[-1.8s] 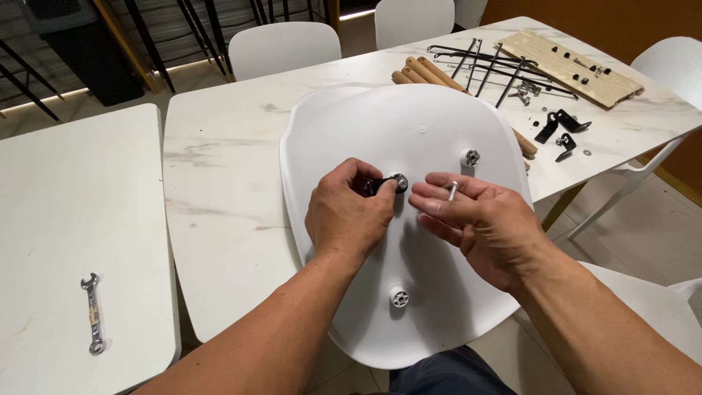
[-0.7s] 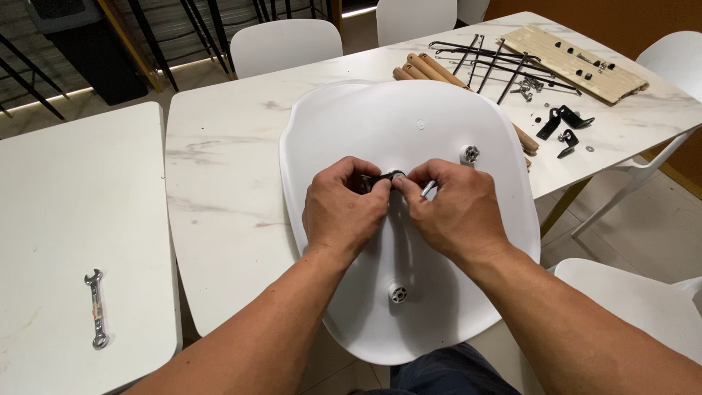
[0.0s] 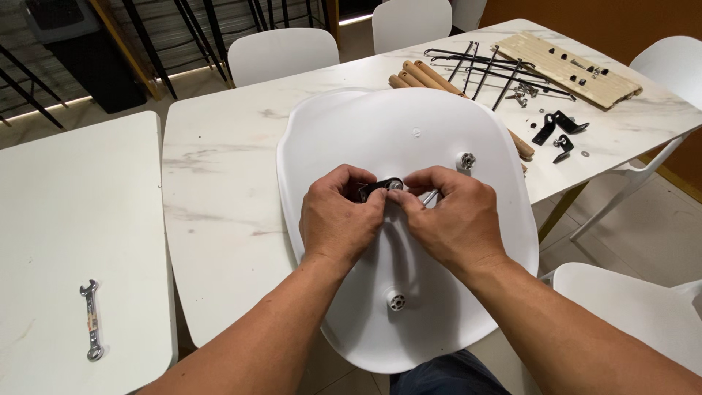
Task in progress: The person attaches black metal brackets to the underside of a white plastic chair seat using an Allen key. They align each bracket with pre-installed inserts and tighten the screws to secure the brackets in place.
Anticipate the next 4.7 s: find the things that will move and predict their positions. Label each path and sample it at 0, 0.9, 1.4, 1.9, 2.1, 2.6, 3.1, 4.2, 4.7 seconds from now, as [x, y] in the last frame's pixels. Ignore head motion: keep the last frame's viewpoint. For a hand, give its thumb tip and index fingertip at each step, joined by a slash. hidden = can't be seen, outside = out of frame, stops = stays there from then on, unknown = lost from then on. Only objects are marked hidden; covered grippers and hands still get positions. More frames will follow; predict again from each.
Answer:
white plastic chair seat: [407, 225] [407, 225] [407, 225] [407, 225] [407, 225] [407, 225] [407, 225] [424, 232] [419, 228]
black metal bracket with bolt: [381, 188] [379, 187] [381, 189] [379, 188] [379, 187] [382, 186] [393, 194] [595, 160] [584, 152]
silver Allen key: [430, 197] [429, 200] [432, 200] [425, 197] [428, 200] [430, 202] hidden hidden [580, 158]
left hand: [381, 193]/[377, 190] [382, 191]/[376, 188] [380, 192]/[374, 189] [381, 193]/[375, 191] [380, 194]/[376, 191] [383, 192]/[378, 189] [393, 197]/[385, 195] [398, 209]/[389, 191] [382, 214]/[370, 199]
right hand: [398, 196]/[407, 190] [401, 195]/[408, 195] [397, 198]/[409, 195] [397, 192]/[402, 190] [399, 194]/[408, 203] [402, 201]/[405, 192] [407, 201]/[408, 192] [598, 168]/[608, 170] [588, 154]/[601, 161]

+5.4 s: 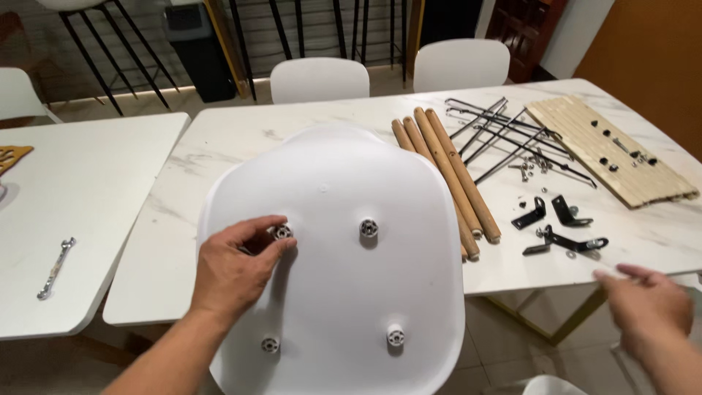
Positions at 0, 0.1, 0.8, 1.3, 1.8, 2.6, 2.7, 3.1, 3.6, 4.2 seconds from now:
white plastic chair seat: [332, 269] [330, 267] [312, 228] [296, 187] [287, 189] [269, 190] stops
silver Allen key: [610, 271] [588, 290] hidden hidden hidden hidden hidden hidden hidden hidden
silver combination wrench: [56, 269] [56, 269] [56, 269] [56, 269] [56, 269] [73, 242] [95, 232] [96, 249] [129, 258] [144, 275]
green-handled screwdriver: hidden hidden hidden [429, 208] [429, 208] [428, 238] [438, 253] [428, 288] [215, 317] [137, 277]
left hand: [290, 240]/[284, 223] [288, 242]/[282, 226] [262, 178]/[251, 168] [263, 133]/[256, 123] [255, 145]/[241, 125] [108, 261]/[86, 254] [118, 261]/[112, 258] [107, 273]/[101, 254] [148, 259]/[166, 257] [171, 260]/[170, 257]
right hand: [594, 277]/[613, 274] [551, 287]/[566, 283] [448, 250]/[446, 261] [407, 218]/[410, 233] [393, 232]/[402, 244] [422, 259]/[442, 267] [430, 272]/[448, 285] [411, 301]/[438, 318] [198, 339]/[236, 323] [126, 299]/[174, 302]

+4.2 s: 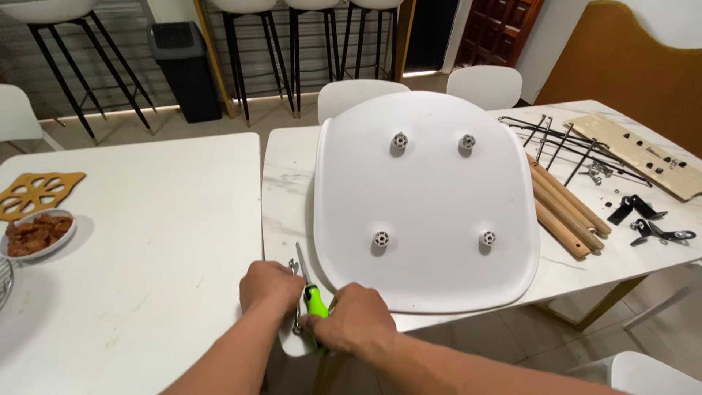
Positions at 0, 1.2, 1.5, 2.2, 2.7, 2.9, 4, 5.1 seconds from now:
silver combination wrench: [296, 298] [298, 281] [295, 297] stops
left hand: [301, 282]/[293, 279] [310, 279]/[283, 281] [290, 298]/[267, 298] [359, 273]/[334, 262] [443, 275]/[425, 268] [494, 268]/[481, 263] [563, 242]/[548, 239] [291, 267]/[284, 268]
right hand: [304, 324]/[340, 322] [354, 315]/[353, 305] [436, 338]/[432, 324] [531, 285]/[521, 277] [603, 265]/[587, 256] [630, 261]/[615, 254] [691, 253]/[675, 248] [557, 219]/[547, 219]

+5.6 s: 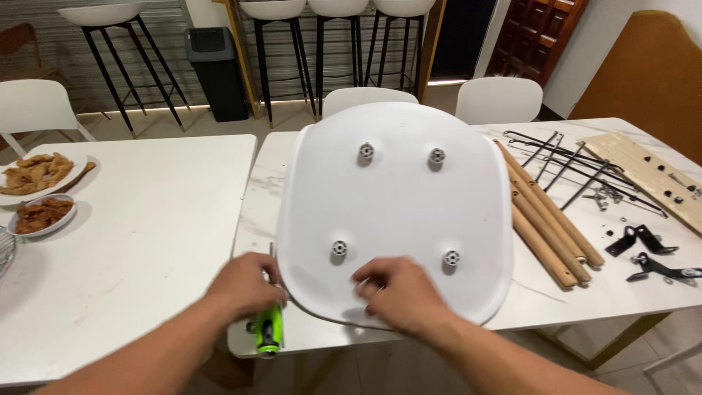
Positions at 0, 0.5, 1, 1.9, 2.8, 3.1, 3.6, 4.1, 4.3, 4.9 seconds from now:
white plastic chair seat: [395, 214] [395, 214] [395, 214] [395, 214] [419, 223] [418, 226] [408, 223] [456, 215] [458, 220] [458, 220]
silver Allen key: hidden [294, 300] [286, 346] [323, 328] [498, 215] [511, 228] [498, 226] [548, 209] [583, 227] [698, 217]
green-handled screwdriver: [269, 318] [278, 319] [276, 321] [275, 314] [280, 311] stops
left hand: [279, 299]/[272, 292] [284, 289]/[286, 286] [284, 288]/[281, 285] [285, 289]/[279, 281] [347, 240]/[320, 247] [355, 251]/[325, 261] [389, 277]/[356, 300] [421, 225]/[397, 194] [549, 225]/[541, 218] unknown
right hand: [361, 289]/[357, 282] [298, 315]/[289, 295] [312, 333]/[303, 324] [342, 331]/[346, 326] [515, 196]/[505, 210] [533, 205]/[516, 214] [512, 200]/[497, 210] [530, 212]/[518, 225] [564, 232]/[556, 243] [670, 232]/[680, 240]

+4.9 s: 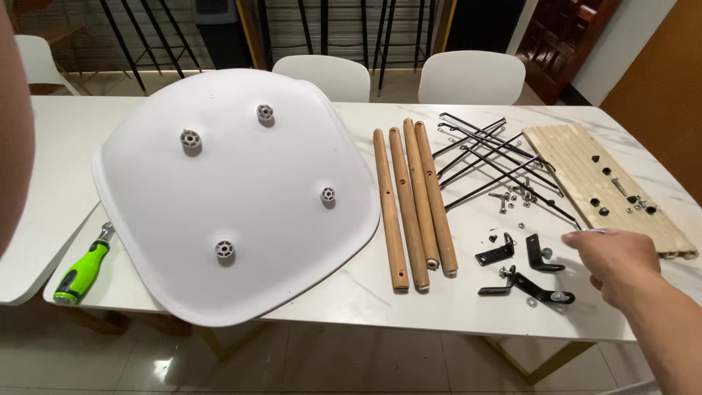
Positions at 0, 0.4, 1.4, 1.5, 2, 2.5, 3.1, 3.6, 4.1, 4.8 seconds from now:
black metal bracket with bolt: [497, 289] [497, 289] [471, 241] [468, 237] [387, 159] [278, 116] [249, 91] [248, 80] [253, 108] [253, 106]
silver Allen key: [589, 232] [564, 234] [505, 240] [510, 232] hidden hidden hidden hidden [302, 111] [306, 114]
right hand: [560, 245]/[572, 255] [495, 267]/[513, 271] [479, 258]/[487, 258] [478, 248]/[485, 248] [406, 182]/[407, 180] [311, 140]/[312, 141] [282, 122]/[280, 121] [269, 113]/[272, 115] [269, 120]/[280, 122] [283, 122]/[290, 133]

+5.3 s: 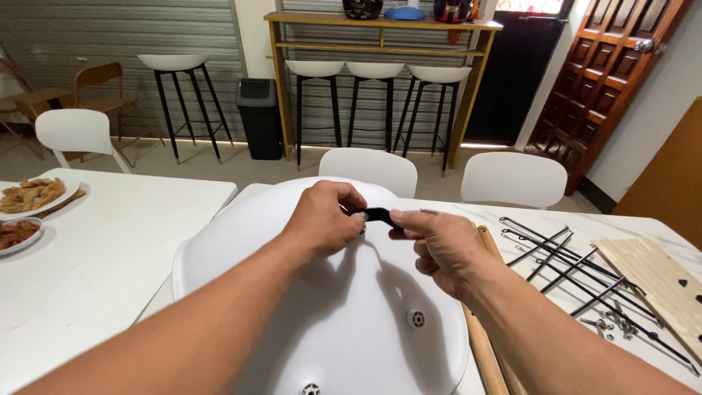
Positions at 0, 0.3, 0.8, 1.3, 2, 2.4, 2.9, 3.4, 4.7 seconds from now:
black metal bracket with bolt: [380, 215] [376, 213] [364, 207] [363, 209] [369, 218] [380, 224] [370, 236] [376, 237] [359, 213]
silver Allen key: [420, 211] [425, 200] [399, 183] [407, 207] [389, 223] [409, 224] [403, 232] [400, 226] [404, 207]
left hand: [360, 218]/[362, 210] [366, 227]/[365, 224] [369, 225]/[361, 229] [368, 227]/[362, 234] [364, 229]/[362, 230] [360, 230]/[365, 230] [357, 220]/[361, 207] [365, 217]/[367, 213] [338, 206]/[358, 200]
right hand: [394, 213]/[395, 230] [390, 201]/[394, 217] [378, 188]/[374, 194] [389, 210]/[379, 211] [369, 230]/[370, 230] [380, 235]/[378, 225] [380, 240]/[378, 252] [376, 228]/[376, 235] [377, 214]/[379, 206]

